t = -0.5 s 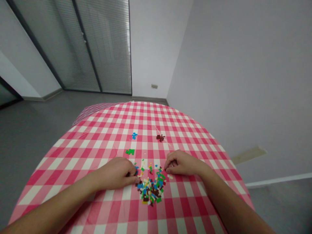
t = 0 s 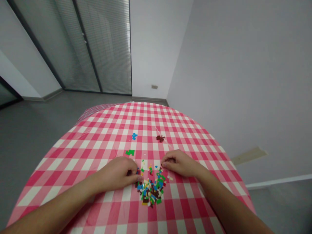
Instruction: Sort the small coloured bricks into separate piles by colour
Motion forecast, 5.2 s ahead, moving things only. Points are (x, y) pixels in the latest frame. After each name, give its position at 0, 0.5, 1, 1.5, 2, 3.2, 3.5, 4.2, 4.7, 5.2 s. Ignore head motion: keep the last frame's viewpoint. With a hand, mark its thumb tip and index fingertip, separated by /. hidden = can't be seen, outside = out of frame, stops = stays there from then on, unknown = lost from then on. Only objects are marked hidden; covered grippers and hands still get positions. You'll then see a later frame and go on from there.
small brown brick: (161, 164) (149, 173) (148, 173) (148, 173) (148, 173) (149, 173) (152, 164) (165, 146) (165, 147) (163, 142)
left hand: (142, 176)/(130, 180) (147, 172)/(148, 175) (146, 172)/(148, 174) (147, 173)/(147, 174) (147, 172)/(150, 175) (147, 171)/(149, 176) (146, 169)/(150, 172) (146, 172)/(148, 177) (144, 175)/(147, 179) (143, 178)/(146, 181)
right hand: (164, 165)/(162, 168) (150, 174)/(149, 177) (149, 172)/(146, 177) (148, 172)/(147, 176) (149, 175)/(147, 178) (149, 177)/(147, 174) (154, 164)/(152, 164) (167, 145)/(166, 145) (169, 149)/(165, 148) (168, 148)/(164, 143)

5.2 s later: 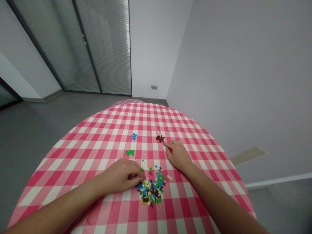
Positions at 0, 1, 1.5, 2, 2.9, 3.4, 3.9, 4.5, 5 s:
small dark brown brick: (160, 167) (160, 167) (159, 167) (160, 165) (155, 160) (148, 169) stops
left hand: (143, 178)/(146, 181) (135, 171)/(138, 177) (137, 172)/(140, 178) (138, 173)/(141, 178) (142, 171)/(145, 174) (146, 168)/(148, 171) (146, 170)/(148, 172) (144, 167)/(149, 170) (145, 167)/(147, 171)
right hand: (168, 147)/(163, 143) (164, 165)/(158, 167) (163, 168)/(157, 170) (164, 166)/(160, 167) (159, 163)/(156, 163) (151, 170)/(153, 174) (151, 172)/(153, 175) (150, 170)/(147, 167) (149, 170)/(146, 170)

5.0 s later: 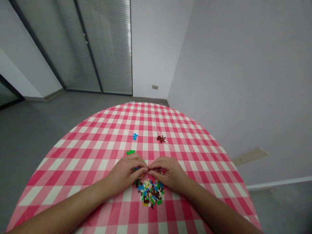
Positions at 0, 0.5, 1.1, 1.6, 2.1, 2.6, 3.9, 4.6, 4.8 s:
small dark brown brick: (149, 170) (150, 170) (166, 150) (166, 149) (166, 149) (163, 143) hidden hidden hidden
tiny green brick: hidden hidden hidden hidden hidden hidden (137, 165) (126, 144) (123, 139)
left hand: (146, 168)/(148, 172) (147, 168)/(146, 174) (133, 157)/(127, 165) (136, 173)/(120, 177) (136, 172)/(121, 176) (135, 172)/(122, 176) (134, 165)/(139, 168) unknown
right hand: (150, 171)/(147, 171) (154, 173)/(150, 172) (168, 151)/(168, 153) (170, 150)/(167, 150) (169, 151)/(166, 150) (168, 150)/(164, 145) stops

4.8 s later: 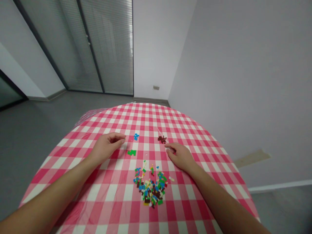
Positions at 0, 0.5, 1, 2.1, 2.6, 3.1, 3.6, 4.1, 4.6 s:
tiny green brick: (125, 138) (128, 149) (127, 151) (130, 153) hidden hidden hidden hidden hidden
small green brick: hidden hidden hidden hidden (137, 169) (131, 145) (127, 142) (125, 142) (127, 148)
left hand: (126, 140)/(126, 138) (127, 149)/(127, 152) (123, 151)/(125, 152) (129, 154)/(130, 156) (136, 168)/(137, 172) (131, 147)/(130, 148) (128, 143)/(129, 141) (128, 143)/(125, 144) (125, 148)/(127, 149)

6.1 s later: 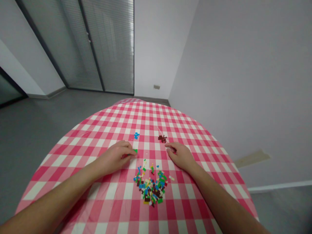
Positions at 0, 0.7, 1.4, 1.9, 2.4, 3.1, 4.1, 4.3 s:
green square brick: (144, 170) (145, 171) (125, 137) (125, 138) (124, 138) (127, 148) (128, 150) (129, 151)
left hand: (134, 155)/(138, 158) (145, 171)/(147, 174) (127, 138)/(128, 133) unknown

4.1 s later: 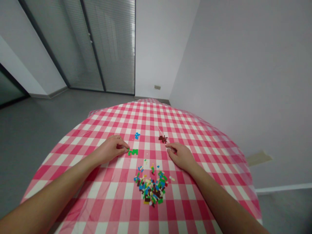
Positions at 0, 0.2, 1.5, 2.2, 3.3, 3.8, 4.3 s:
flat green brick: hidden hidden (155, 177) (153, 170) (152, 174) (152, 170) (139, 148)
left hand: (128, 149)/(129, 150) (129, 149)/(131, 151) (150, 176)/(153, 176) (149, 168)/(152, 171) (151, 175)/(154, 174) (148, 170)/(152, 171) (138, 149)/(138, 150)
right hand: (170, 150)/(165, 146) (170, 150)/(166, 146) (160, 176)/(158, 177) (153, 173)/(153, 160) (153, 180)/(155, 161) (153, 172)/(159, 165) (165, 152)/(167, 151)

